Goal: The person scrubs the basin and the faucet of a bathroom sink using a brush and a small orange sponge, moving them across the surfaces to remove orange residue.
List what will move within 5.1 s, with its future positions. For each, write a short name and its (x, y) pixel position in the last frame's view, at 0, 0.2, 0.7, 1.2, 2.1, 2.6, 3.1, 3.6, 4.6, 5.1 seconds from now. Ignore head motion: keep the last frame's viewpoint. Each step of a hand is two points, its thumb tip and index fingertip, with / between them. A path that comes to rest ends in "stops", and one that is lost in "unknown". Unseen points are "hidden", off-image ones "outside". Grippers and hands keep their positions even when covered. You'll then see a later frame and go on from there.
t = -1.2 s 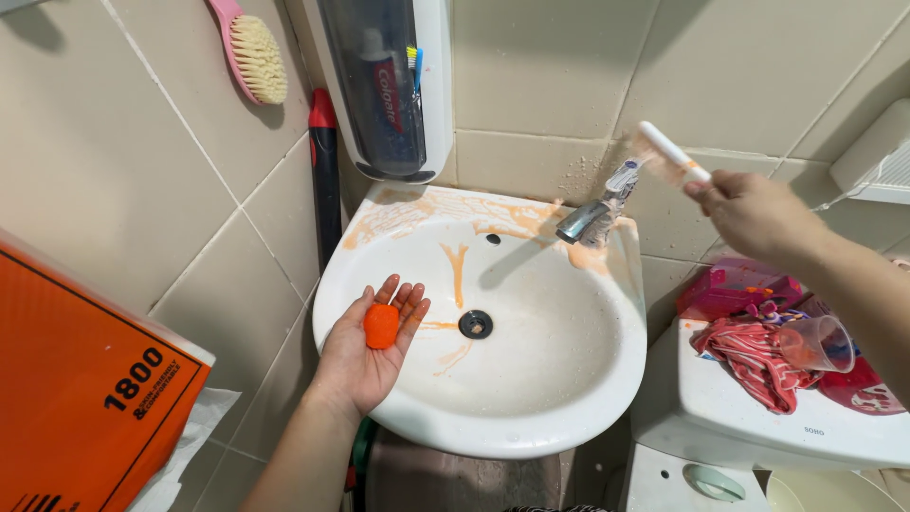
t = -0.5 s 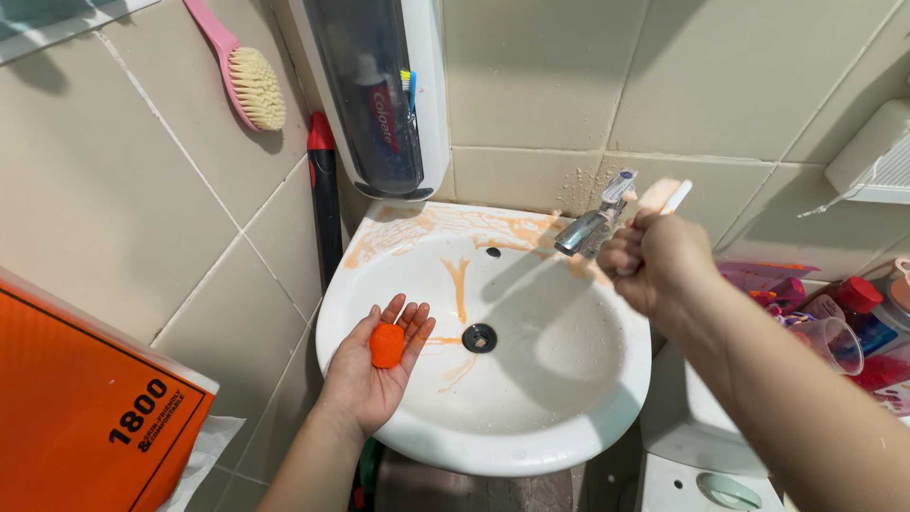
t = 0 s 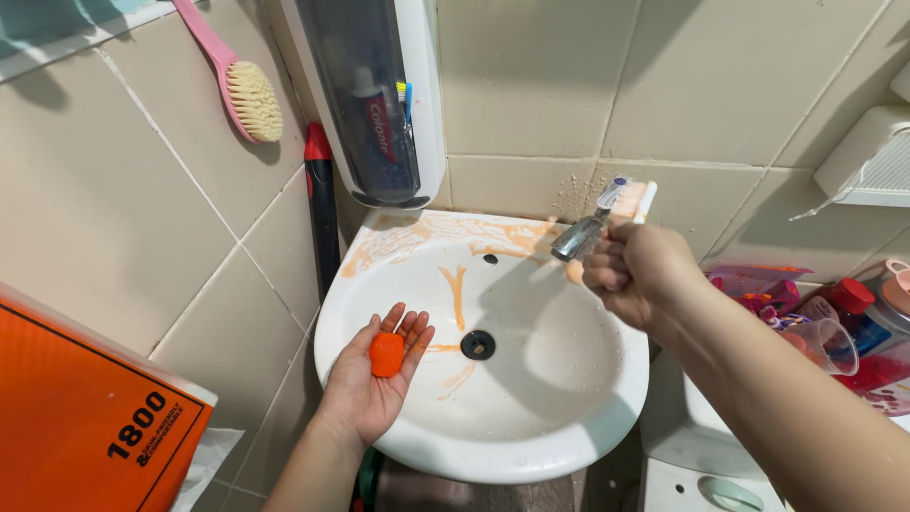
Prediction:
white scrubbing brush: (636, 208) (647, 189) (653, 201) (644, 198) (637, 206) (633, 199) (682, 227) (609, 198) (605, 200) (617, 208)
right hand: (616, 232)/(627, 237) (619, 202)/(631, 210) (634, 215)/(646, 221) (639, 216)/(645, 217) (638, 229)/(639, 230) (625, 226)/(629, 228) (724, 260)/(733, 242) (629, 219)/(635, 205) (625, 218)/(632, 205) (641, 231)/(651, 218)

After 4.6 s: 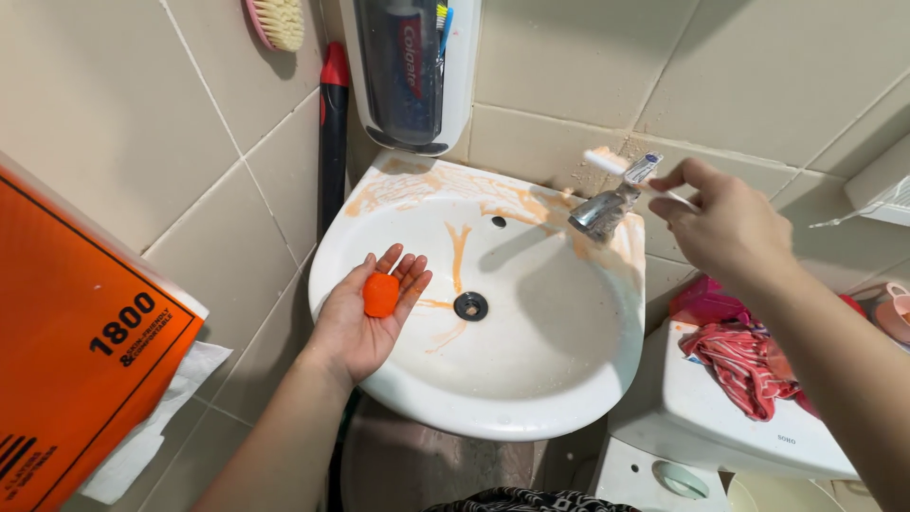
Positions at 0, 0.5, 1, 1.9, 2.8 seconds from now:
white scrubbing brush: (637, 179) (648, 190) (643, 195) (644, 187) (604, 138)
right hand: (655, 202)/(664, 190) (669, 218)/(681, 206) (667, 223)/(678, 213) (664, 217)/(676, 201) (588, 164)/(576, 166)

